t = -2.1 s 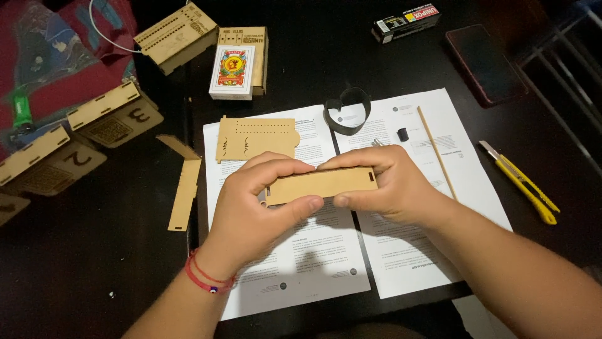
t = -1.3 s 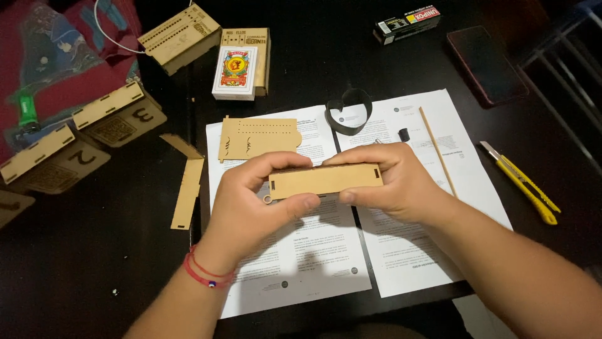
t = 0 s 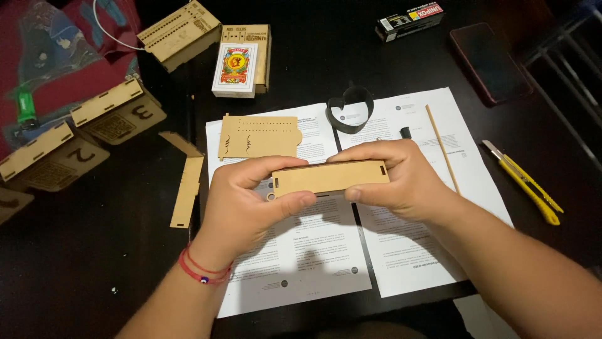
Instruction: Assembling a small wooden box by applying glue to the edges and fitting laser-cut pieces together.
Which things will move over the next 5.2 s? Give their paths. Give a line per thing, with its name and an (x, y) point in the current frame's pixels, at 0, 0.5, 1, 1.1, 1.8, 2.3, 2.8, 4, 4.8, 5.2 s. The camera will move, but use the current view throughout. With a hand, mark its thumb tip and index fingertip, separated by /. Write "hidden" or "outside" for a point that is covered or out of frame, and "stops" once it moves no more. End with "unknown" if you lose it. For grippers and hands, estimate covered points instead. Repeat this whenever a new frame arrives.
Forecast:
L-shaped wooden box assembly: (330, 179) (330, 179) (329, 178) (329, 178) (329, 179) (329, 179) (328, 179) (326, 176) (315, 184) (315, 184)
left hand: (314, 199)/(306, 170) (314, 199)/(305, 168) (314, 198)/(304, 169) (314, 198)/(304, 169) (314, 197)/(304, 169) (313, 197)/(304, 168) (313, 196)/(305, 167) (311, 188)/(306, 164) (289, 179)/(270, 132) (276, 189)/(269, 136)
right hand: (342, 193)/(331, 166) (343, 193)/(330, 166) (343, 192)/(330, 164) (343, 193)/(330, 165) (343, 193)/(332, 164) (342, 192)/(331, 164) (342, 191)/(331, 164) (341, 182)/(330, 160) (367, 161)/(362, 170) (307, 225)/(300, 211)

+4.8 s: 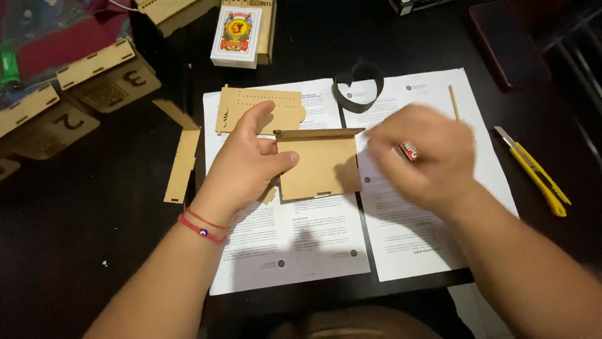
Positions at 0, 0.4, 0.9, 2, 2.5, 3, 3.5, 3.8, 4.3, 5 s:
small tabbed wooden side piece: (269, 195) (269, 195) (269, 195) (292, 162) (337, 175) (351, 160) (347, 156) (349, 157) (339, 162) (321, 165)
left hand: (292, 156)/(274, 106) (278, 167)/(272, 111) (247, 157)/(263, 139) (284, 184)/(268, 183) (312, 236)/(306, 236) outside/(54, 186) outside outside (303, 184)/(300, 138) (318, 171)/(315, 172)
right hand: (378, 139)/(371, 150) (309, 205)/(302, 191) (302, 200)/(300, 192) (315, 191)/(306, 157) (351, 156)/(350, 151) (365, 136)/(360, 131) (364, 134)/(357, 130) (363, 136)/(359, 134) (356, 139)/(352, 135) (491, 58)/(484, 60)

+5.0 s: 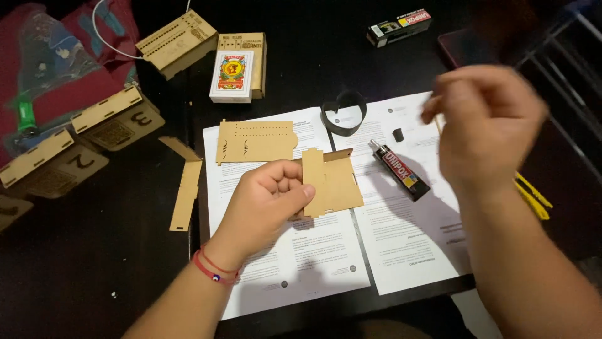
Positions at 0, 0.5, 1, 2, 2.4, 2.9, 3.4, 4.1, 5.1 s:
small tabbed wooden side piece: (314, 183) (313, 184) (313, 185) (302, 183) (303, 186) (304, 188) (302, 186) (305, 189) (308, 190)
black Unipox glue tube: (401, 171) (397, 172) (404, 158) (366, 175) (370, 169) (367, 173) (370, 178) (374, 180) (377, 173)
left hand: (312, 189)/(308, 190) (311, 190)/(313, 188) (306, 191)/(307, 193) (303, 184)/(290, 199) (305, 187)/(293, 202) (306, 187)/(292, 203) (304, 186)/(289, 203) (306, 188)/(294, 204) (308, 188)/(298, 205)
right hand: (451, 81)/(445, 83) (390, 166)/(399, 146) (407, 155)/(397, 121) (370, 187)/(356, 163) (370, 177)/(358, 157) (363, 180)/(357, 160) (341, 193)/(338, 175) (345, 196)/(339, 178) (346, 185)/(342, 173)

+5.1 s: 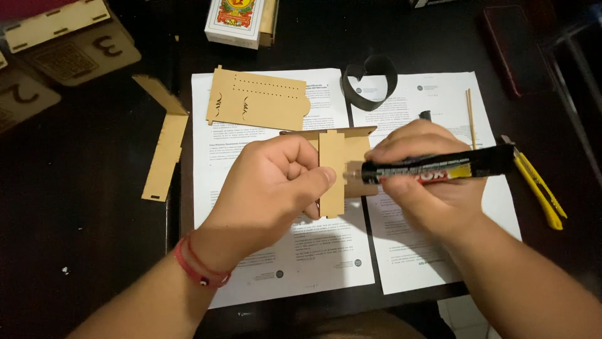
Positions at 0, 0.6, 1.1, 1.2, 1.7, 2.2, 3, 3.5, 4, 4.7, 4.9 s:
small tabbed wooden side piece: (332, 174) (333, 174) (334, 173) (334, 173) (335, 175) (336, 174) (339, 172) (349, 177) (351, 172) (326, 146) (331, 150)
black Unipox glue tube: (435, 168) (451, 153) (439, 166) (442, 158) (445, 153) (445, 152) (454, 111) (561, 53) (458, 149) (538, 113) (533, 48)
left hand: (333, 171)/(318, 190) (332, 173)/(317, 187) (332, 172)/(318, 188) (333, 172)/(319, 188) (334, 172)/(320, 189) (334, 171)/(320, 187) (337, 170)/(322, 188) (344, 184)/(331, 196) (343, 178)/(330, 187) (318, 156)/(307, 166) (323, 159)/(322, 158)
right hand: (384, 175)/(379, 158) (410, 159)/(398, 140) (388, 176)/(382, 161) (393, 165)/(386, 151) (397, 155)/(390, 141) (399, 159)/(389, 143) (460, 105)/(431, 97) (566, 32)/(553, 19) (417, 166)/(415, 139) (594, 98)/(552, 75) (554, 43)/(537, 39)

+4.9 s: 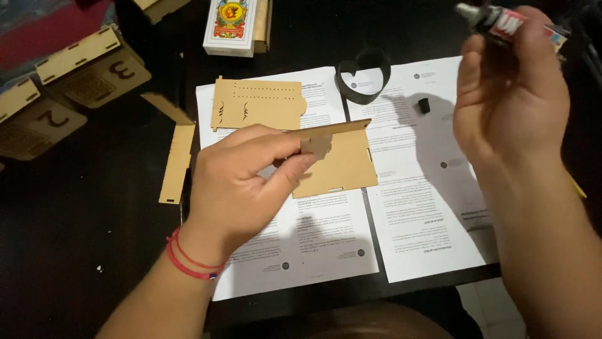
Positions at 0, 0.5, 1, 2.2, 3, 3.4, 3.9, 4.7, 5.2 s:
small tabbed wooden side piece: (315, 147) (334, 167) (336, 177) (340, 182) (341, 185) (340, 187) (340, 186) (342, 189) (342, 191)
black Unipox glue tube: (515, 28) (469, 130) (440, 143) (458, 141) (444, 132) (449, 127) (452, 150) (449, 123) (457, 104)
left hand: (307, 156)/(308, 155) (307, 181)/(326, 181) (321, 176)/(331, 190) (325, 184)/(333, 193) (324, 185)/(333, 194) (323, 187)/(335, 196) (321, 187)/(336, 192) (325, 191)/(336, 194) (315, 190)/(335, 198)
right hand: (534, 21)/(521, 19) (453, 141)/(429, 124) (416, 152)/(404, 136) (439, 150)/(418, 138) (425, 137)/(410, 123) (435, 129)/(416, 118) (437, 158)/(414, 151) (439, 123)/(419, 114) (448, 96)/(424, 94)

